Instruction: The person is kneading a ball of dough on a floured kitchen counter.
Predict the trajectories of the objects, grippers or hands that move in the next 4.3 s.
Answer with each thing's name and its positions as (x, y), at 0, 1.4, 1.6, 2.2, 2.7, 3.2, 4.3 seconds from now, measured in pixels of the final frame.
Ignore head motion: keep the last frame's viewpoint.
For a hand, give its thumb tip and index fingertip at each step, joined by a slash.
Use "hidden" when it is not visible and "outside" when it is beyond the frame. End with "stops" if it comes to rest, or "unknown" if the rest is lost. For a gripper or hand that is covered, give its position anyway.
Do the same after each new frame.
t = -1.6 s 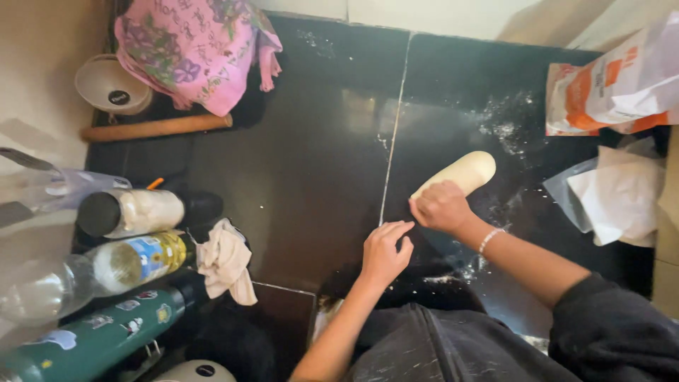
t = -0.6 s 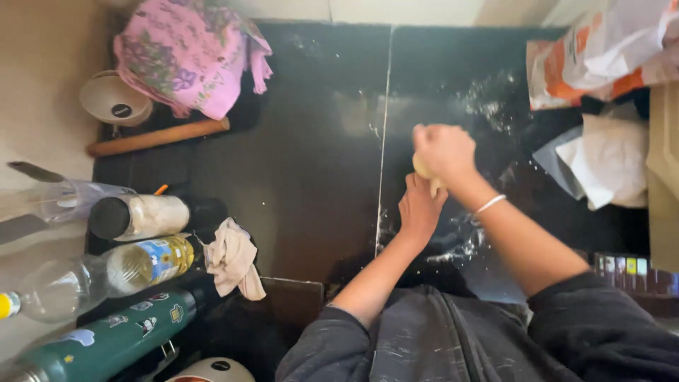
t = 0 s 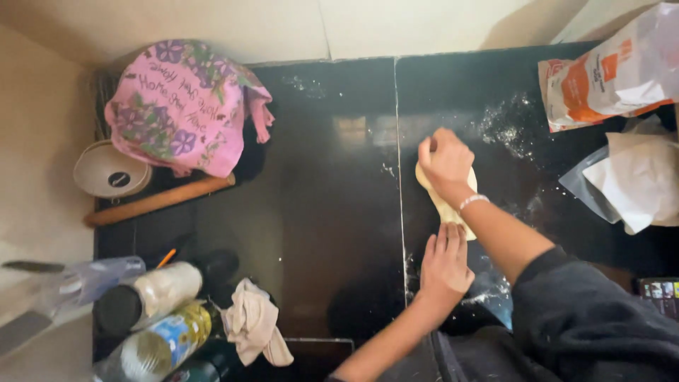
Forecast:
pale yellow dough: (447, 191) (450, 189) (447, 184) (442, 170) (463, 198) (451, 177) (461, 198)
right hand: (427, 140)/(436, 149) (435, 167)/(446, 181) (433, 137)/(442, 150) (422, 96)/(427, 108) (441, 204)/(456, 216) (432, 132)/(443, 137) (435, 207)/(454, 218)

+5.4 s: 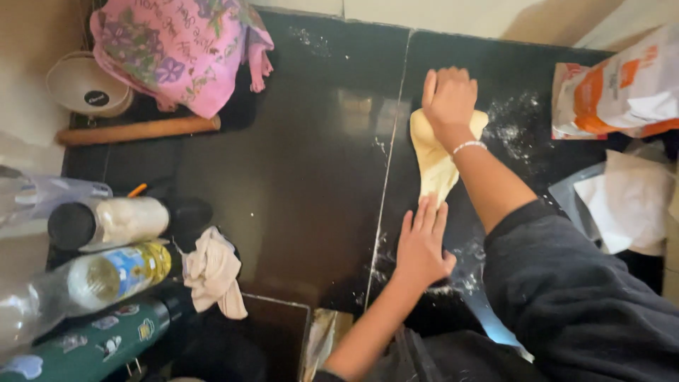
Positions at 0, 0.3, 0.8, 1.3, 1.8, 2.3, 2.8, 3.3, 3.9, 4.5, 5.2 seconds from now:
pale yellow dough: (442, 152) (446, 165) (451, 187) (445, 147) (444, 180) (454, 224) (436, 208) (431, 209) (435, 196) (433, 203) (442, 192)
left hand: (445, 254)/(441, 203) (440, 253)/(438, 199) (437, 263)/(440, 215) (415, 247)/(405, 206) (420, 246)/(408, 216) (438, 230)/(420, 205) (467, 205)/(451, 210) (456, 200)/(446, 203) (414, 150)/(412, 154) (442, 176)/(435, 182) (466, 172)/(464, 149)
right hand: (430, 75)/(436, 90) (414, 140)/(437, 140) (426, 166)/(436, 179) (421, 87)/(432, 101) (413, 160)/(428, 163) (450, 246)/(447, 249) (487, 208)/(467, 197) (492, 192)/(471, 190) (459, 187)/(454, 182) (451, 191)/(435, 175) (479, 170)/(464, 162)

